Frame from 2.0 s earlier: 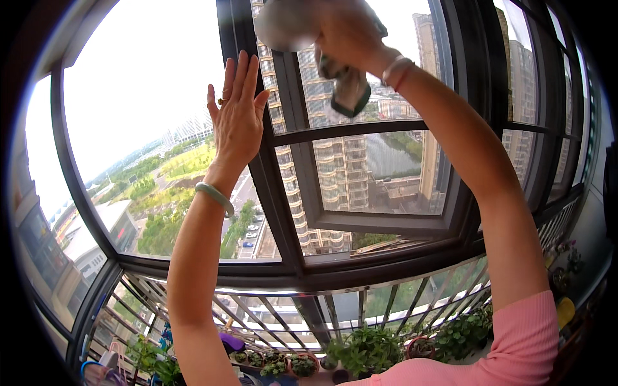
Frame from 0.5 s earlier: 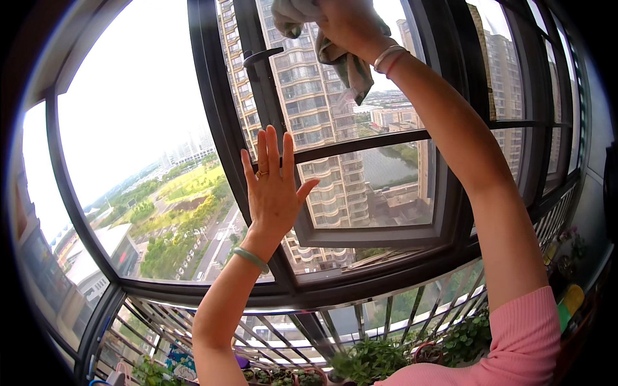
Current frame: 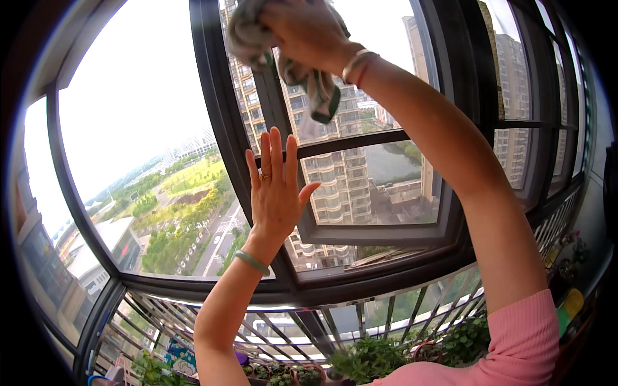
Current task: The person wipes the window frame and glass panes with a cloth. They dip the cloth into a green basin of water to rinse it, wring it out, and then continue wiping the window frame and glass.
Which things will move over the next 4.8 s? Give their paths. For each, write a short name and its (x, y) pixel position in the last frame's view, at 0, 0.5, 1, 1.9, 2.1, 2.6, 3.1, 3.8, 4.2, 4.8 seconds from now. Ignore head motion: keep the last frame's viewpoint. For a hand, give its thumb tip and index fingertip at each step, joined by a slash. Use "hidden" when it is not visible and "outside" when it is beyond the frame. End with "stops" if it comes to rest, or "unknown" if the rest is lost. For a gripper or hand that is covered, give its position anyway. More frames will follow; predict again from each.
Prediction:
grey cloth with green stripes: (285, 50) (293, 138) (376, 66) (420, 54) (430, 24) (430, 20) (432, 40) (430, 18) (440, 93) outside
left hand: (316, 184)/(289, 136) (253, 132)/(244, 102) (322, 158)/(326, 125) (401, 167)/(399, 125) stops
right hand: (275, 45)/(266, 33) (298, 149)/(285, 142) (383, 71)/(379, 55) (421, 47)/(423, 30) (428, 10)/(428, 3) (426, 8)/(432, 4) (427, 33)/(433, 22) (428, 1)/(433, 2) (436, 89)/(440, 70) outside

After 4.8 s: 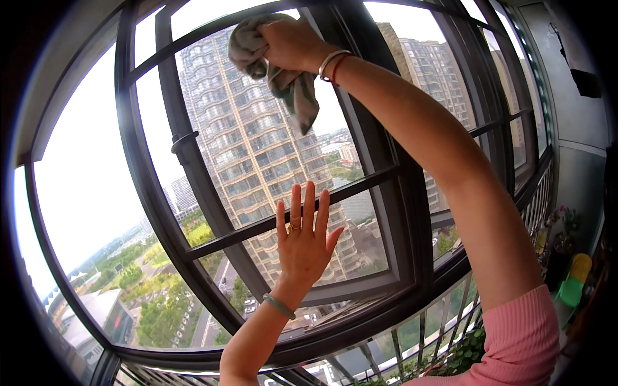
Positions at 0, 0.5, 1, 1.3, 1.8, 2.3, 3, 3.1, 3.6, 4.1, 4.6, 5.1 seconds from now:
grey cloth with green stripes: (273, 63) (257, 66) (348, 150) (350, 119) (353, 137) (351, 142) (295, 183) (331, 178) (281, 217) (334, 192) (386, 180) (321, 214)
right hand: (269, 48)/(275, 42) (264, 48)/(270, 45) (349, 141)/(348, 126) (349, 114)/(347, 100) (345, 127)/(341, 108) (347, 133)/(344, 115) (305, 175)/(294, 163) (350, 182)/(341, 167) (293, 217)/(283, 204) (346, 193)/(343, 178) (387, 174)/(387, 156) (335, 203)/(334, 185)

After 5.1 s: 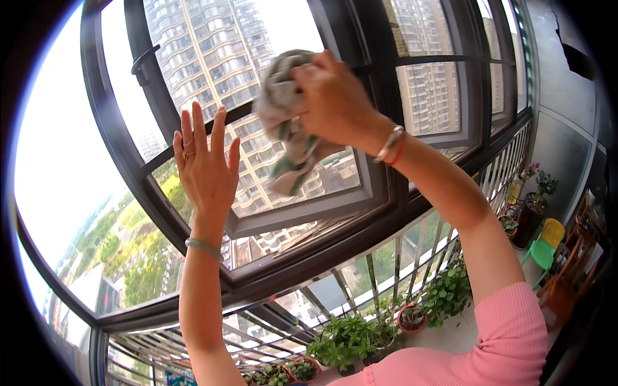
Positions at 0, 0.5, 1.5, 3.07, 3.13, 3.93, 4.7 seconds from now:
grey cloth with green stripes: (288, 111) (312, 104) (296, 116) (389, 154) (394, 155) (344, 88) (327, 76)
left hand: (233, 138)/(221, 108) (235, 138)/(221, 109) (234, 138)/(220, 110) (255, 104)/(292, 80) (252, 100)/(286, 76) (242, 63)/(264, 42) (228, 74)/(262, 48)
right hand: (304, 99)/(303, 80) (323, 95)/(325, 78) (306, 107)/(308, 90) (414, 116)/(391, 111) (416, 106)/(389, 101) (382, 35)/(358, 40) (366, 30)/(341, 30)

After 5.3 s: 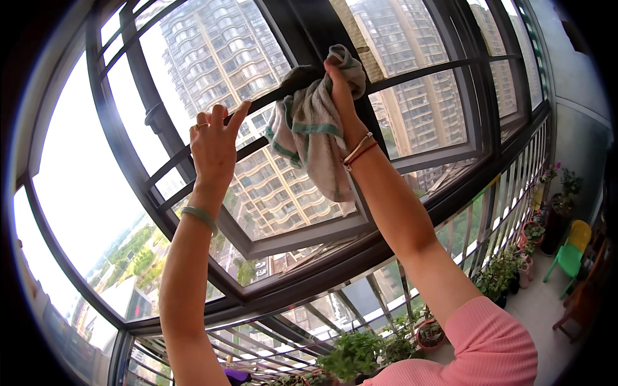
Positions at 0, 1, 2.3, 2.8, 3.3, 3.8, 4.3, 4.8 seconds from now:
grey cloth with green stripes: (314, 124) (265, 166) (233, 220) (223, 221) (230, 239) (267, 200) (223, 224) (218, 226)
left hand: (222, 128)/(246, 101) (179, 169)/(182, 151) (185, 192)/(187, 177) (216, 245)/(196, 223) (220, 258)/(198, 237) (205, 239)/(182, 218) (181, 237)/(165, 216) (179, 236)/(163, 217)
right hand: (328, 61)/(316, 71) (265, 110)/(254, 138) (216, 236)/(205, 205) (222, 244)/(205, 223) (226, 249)/(211, 229) (256, 218)/(251, 196) (227, 229)/(222, 210) (220, 253)/(206, 234)

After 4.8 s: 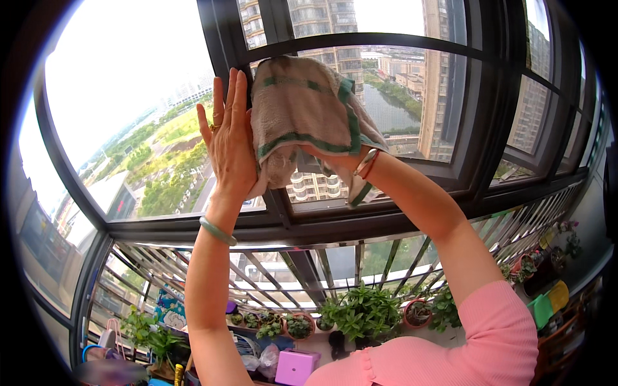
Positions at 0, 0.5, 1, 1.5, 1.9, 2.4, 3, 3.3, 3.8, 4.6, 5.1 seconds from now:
grey cloth with green stripes: (304, 116) (326, 125) (406, 126) (452, 116) (451, 175) (462, 167) (442, 132) (487, 123) (493, 121) (478, 132) (376, 184)
left hand: (249, 110)/(239, 73) (245, 121)/(258, 81) (277, 123)/(282, 86) (271, 125)/(272, 88) (279, 123)/(275, 87) (296, 129)/(294, 93) (434, 172)/(446, 134) (485, 156)/(498, 135) (489, 121)/(500, 104) (477, 143)/(490, 119) (382, 210)/(363, 183)
right hand: (293, 152)/(281, 121) (370, 99)/(347, 98) (361, 128)/(360, 96) (428, 107)/(434, 78) (438, 164)/(433, 141) (477, 153)/(451, 127) (439, 131)/(435, 106) (448, 127)/(459, 98) (447, 114)/(465, 87) (442, 144)/(455, 112) (357, 211)/(341, 193)

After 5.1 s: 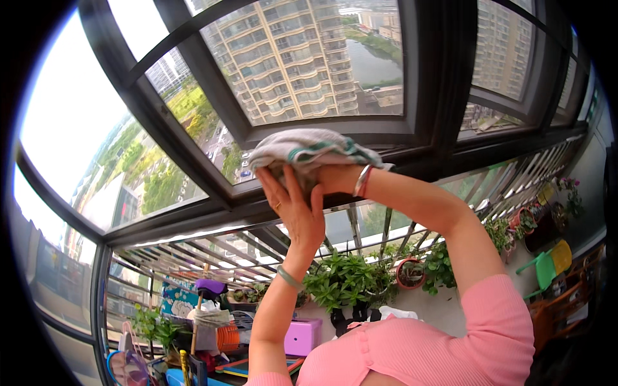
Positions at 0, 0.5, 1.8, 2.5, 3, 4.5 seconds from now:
grey cloth with green stripes: (314, 154) (288, 144) (251, 160) (228, 107) (234, 126) (248, 70)
left hand: (319, 185)/(287, 160) (304, 171)/(272, 148) (275, 174)/(231, 165) (235, 110)/(192, 95) (255, 135)/(211, 118) (270, 81)/(226, 54)
right hand: (301, 185)/(284, 167) (282, 175)/(262, 158) (250, 174)/(229, 154) (228, 132)/(209, 109) (236, 147)/(214, 121) (242, 95)/(226, 67)

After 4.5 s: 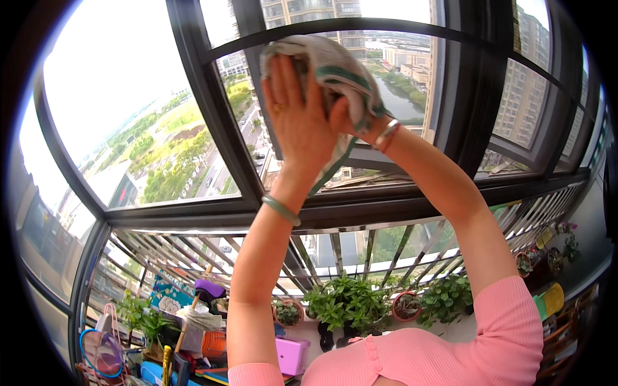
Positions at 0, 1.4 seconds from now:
grey cloth with green stripes: (328, 82) (392, 205)
left hand: (347, 97)/(313, 62) (341, 142)/(344, 150)
right hand: (316, 102)/(308, 73) (412, 159)/(404, 149)

